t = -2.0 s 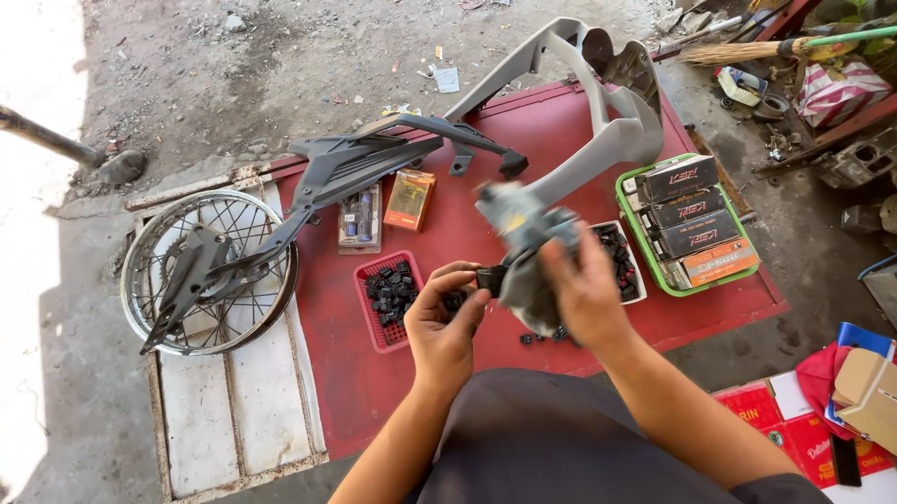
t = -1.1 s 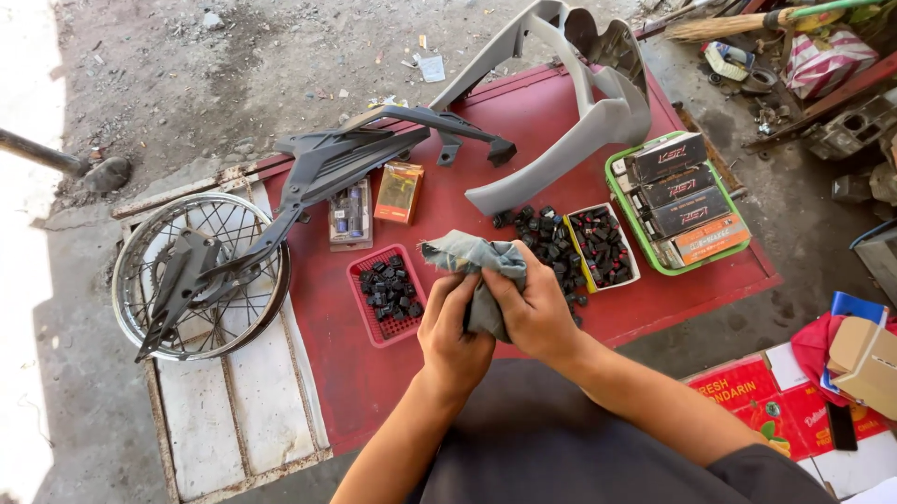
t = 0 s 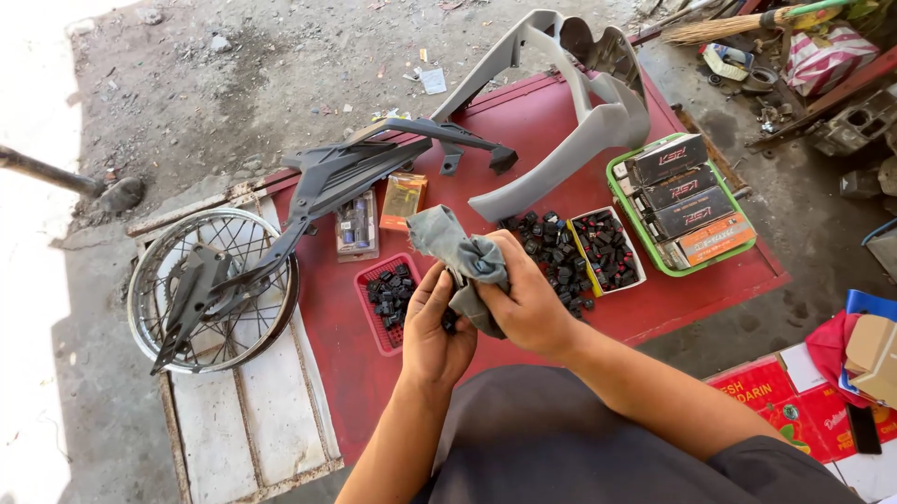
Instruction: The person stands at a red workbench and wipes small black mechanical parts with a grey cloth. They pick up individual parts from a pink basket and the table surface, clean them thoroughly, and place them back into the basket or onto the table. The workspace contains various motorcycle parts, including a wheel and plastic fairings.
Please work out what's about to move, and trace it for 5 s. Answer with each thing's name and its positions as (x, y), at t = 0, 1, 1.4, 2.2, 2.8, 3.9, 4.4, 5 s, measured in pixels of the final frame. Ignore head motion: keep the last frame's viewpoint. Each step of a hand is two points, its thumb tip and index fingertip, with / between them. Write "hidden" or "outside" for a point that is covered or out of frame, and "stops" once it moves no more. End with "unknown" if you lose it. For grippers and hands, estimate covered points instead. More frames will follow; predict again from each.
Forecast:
grey cloth: (465, 262) (496, 282) (497, 275) (513, 258) (508, 240) (461, 279) (480, 274) (460, 381)
small black switch part: (457, 279) (462, 286) (469, 281) (472, 266) (483, 283) hidden (434, 289) (435, 353)
left hand: (441, 275)/(449, 257) (463, 283)/(465, 279) (453, 275)/(460, 273) (454, 268)/(460, 249) (470, 282)/(476, 260) (477, 295)/(472, 287) (427, 301)/(418, 288) (424, 354)/(426, 354)
right hand: (473, 272)/(465, 259) (498, 295)/(484, 272) (498, 282)/(489, 260) (506, 266)/(514, 252) (501, 253)/(506, 242) (467, 262)/(456, 263) (494, 259)/(463, 246) (426, 357)/(426, 345)

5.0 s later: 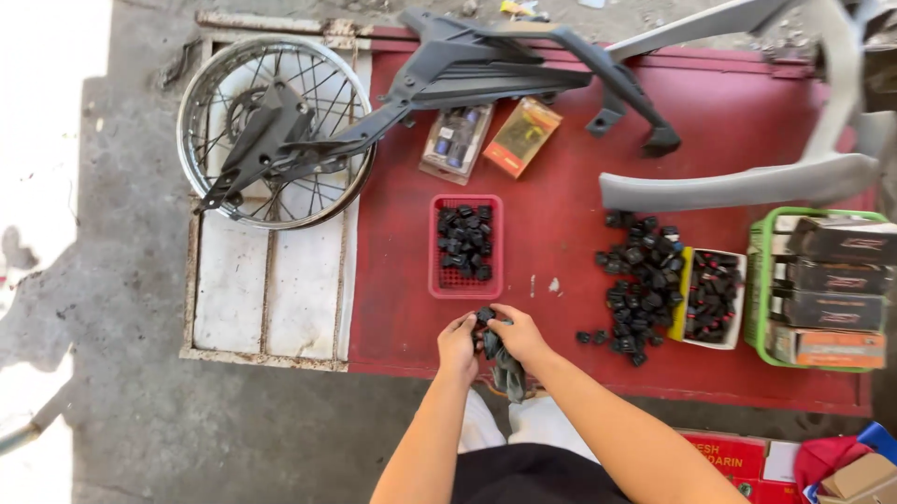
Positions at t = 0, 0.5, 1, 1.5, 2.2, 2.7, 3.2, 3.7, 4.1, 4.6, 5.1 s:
grey cloth: (503, 364) (500, 324) (565, 359) (650, 433) (681, 440) (680, 438) (659, 457) (664, 483) (668, 438) (662, 455) (659, 449)
small black switch part: hidden (465, 293) (518, 335) (640, 434) (625, 420) (623, 416) (632, 418) (641, 421) (649, 423) hidden hidden
left hand: (472, 313)/(473, 313) (451, 270)/(470, 277) (525, 319)/(571, 321) (665, 457)/(669, 415) (654, 432)/(646, 413) (652, 432)/(646, 404) (671, 481)/(667, 464) (685, 487)/(680, 491) (663, 444)/(645, 410) (661, 458)/(662, 468) (645, 427)/(640, 393)
right hand: (477, 323)/(479, 307) (503, 283)/(508, 273) (552, 350)/(552, 334) (710, 377)/(636, 377) (693, 401)/(689, 389) (711, 412)/(690, 390) (662, 429)/(641, 420) (666, 464)/(653, 432) (695, 408)/(682, 397) (674, 442)/(662, 417) (697, 431)/(666, 412)

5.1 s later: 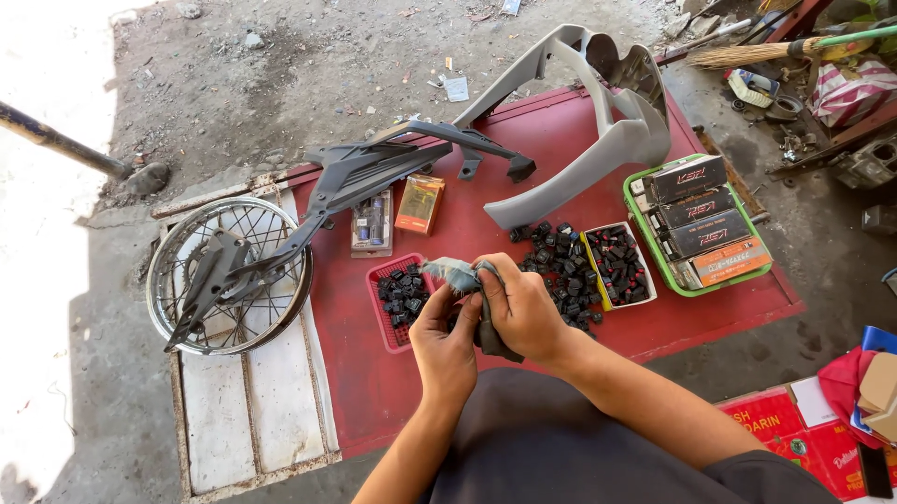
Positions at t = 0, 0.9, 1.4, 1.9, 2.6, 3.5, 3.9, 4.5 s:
grey cloth: (474, 294) (480, 294) (516, 260) (473, 286) (456, 375) (455, 333) (498, 266) (475, 285)
small black switch part: hidden (473, 298) (449, 293) (429, 310) hidden hidden hidden hidden
left hand: (480, 297)/(468, 277) (479, 307)/(465, 285) (453, 309)/(444, 287) (426, 319)/(427, 303) (412, 341)/(416, 345) (465, 327)/(463, 327) (461, 318)/(444, 299) (445, 305)/(430, 289)
right hand: (482, 267)/(470, 271) (475, 269)/(472, 278) (499, 233)/(503, 233) (486, 274)/(451, 244) (424, 346)/(429, 333) (443, 305)/(432, 282) (517, 226)/(511, 211) (476, 250)/(472, 233)

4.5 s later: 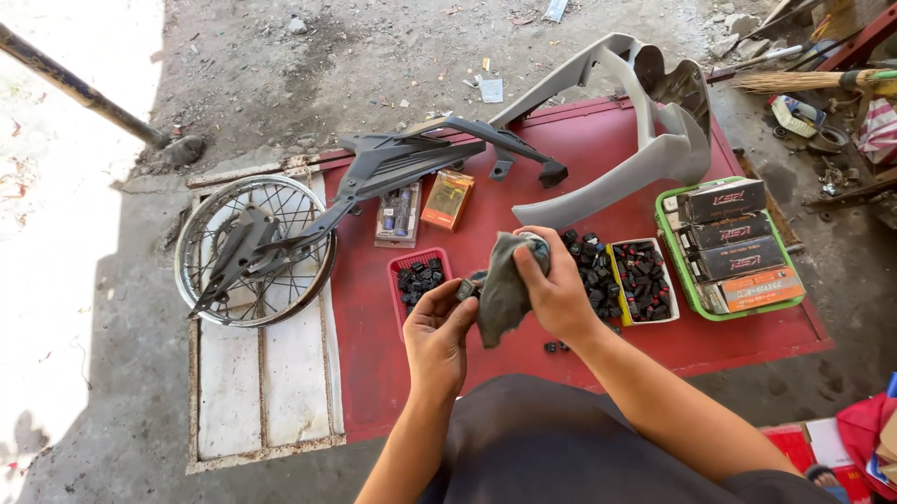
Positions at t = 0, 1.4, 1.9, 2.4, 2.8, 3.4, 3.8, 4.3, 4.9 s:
grey cloth: (506, 284) (494, 309) (500, 311) (544, 272) (524, 287) (529, 331) (517, 320) (519, 320) (519, 304)
small black switch part: (467, 290) hidden hidden (483, 291) (498, 297) (498, 305) (485, 292) stops
left hand: (474, 301)/(459, 284) (476, 304)/(470, 291) (471, 301)/(474, 288) (474, 300)/(474, 275) (509, 314)/(499, 290) (505, 326)/(500, 319) (486, 308)/(473, 288) (498, 314)/(482, 293) (484, 305)/(472, 283)
right hand: (511, 250)/(508, 233) (488, 288)/(493, 262) (485, 293)/(490, 268) (548, 241)/(553, 216) (525, 246)/(524, 231) (515, 302)/(509, 277) (494, 305)/(498, 271) (497, 306)/(503, 279) (506, 293)/(512, 260)

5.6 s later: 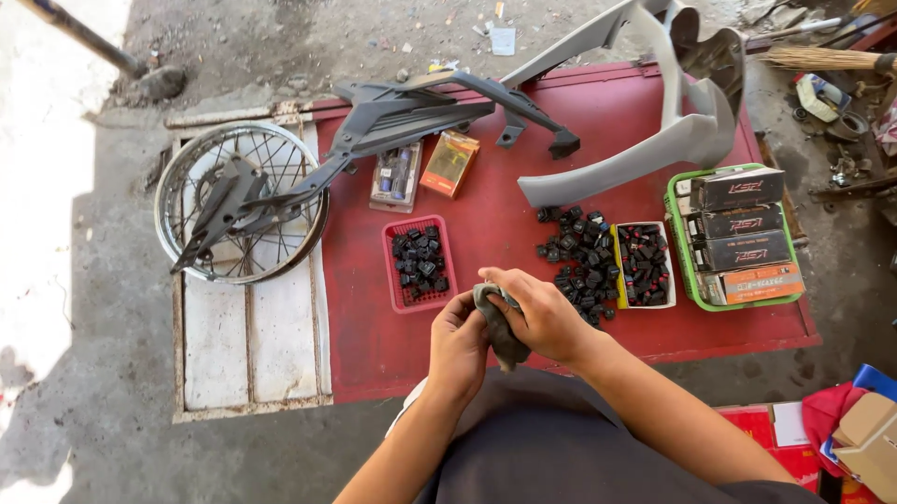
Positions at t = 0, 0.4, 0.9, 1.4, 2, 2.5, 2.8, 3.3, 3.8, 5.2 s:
grey cloth: (499, 322) (479, 321) (448, 304) (536, 355) (558, 334) (539, 326) (527, 315) (475, 318) (539, 297) (518, 263)
left hand: (493, 306)/(490, 293) (424, 302)/(425, 300) (437, 294)/(445, 307) (518, 331)/(512, 337) (550, 303)/(539, 312) (532, 298)/(535, 305) (479, 290)/(502, 282) (464, 274)/(484, 269) (494, 279)/(501, 293) (488, 282)/(499, 282)
right hand: (489, 294)/(481, 270) (456, 286)/(460, 270) (439, 294)/(455, 277) (542, 349)/(551, 338) (556, 329)/(568, 317) (536, 330)/(536, 305) (539, 313)/(531, 290) (471, 328)/(476, 279) (536, 290)/(542, 275) (513, 264)/(520, 230)

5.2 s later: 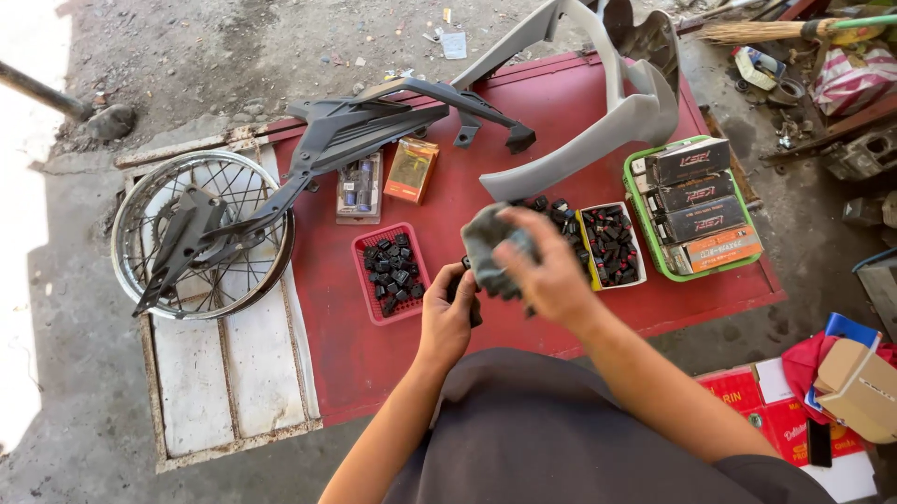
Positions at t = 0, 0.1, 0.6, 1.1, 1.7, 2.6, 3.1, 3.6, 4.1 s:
grey cloth: (496, 249) (496, 265) (496, 272) (523, 276) (523, 278) (507, 306) (502, 302) (519, 308) (475, 314)
handful of small black parts: (465, 294) (470, 291) (468, 292) (460, 292) (480, 303) (472, 322) (476, 345) (465, 321) hidden
left hand: (469, 272)/(480, 272) (481, 276)/(489, 270) (501, 293)/(497, 283) (495, 295)/(494, 276) (527, 318)/(513, 288) (511, 317)/(503, 307) (470, 283)/(482, 296) (447, 284)/(480, 307) (447, 285)/(478, 310)
right hand: (491, 250)/(495, 217) (477, 260)/(481, 238) (480, 275)/(483, 240) (509, 260)/(510, 238) (503, 262)/(510, 256) (504, 270)/(496, 287) (496, 292)/(501, 259) (511, 298)/(503, 282) (469, 310)/(466, 283)

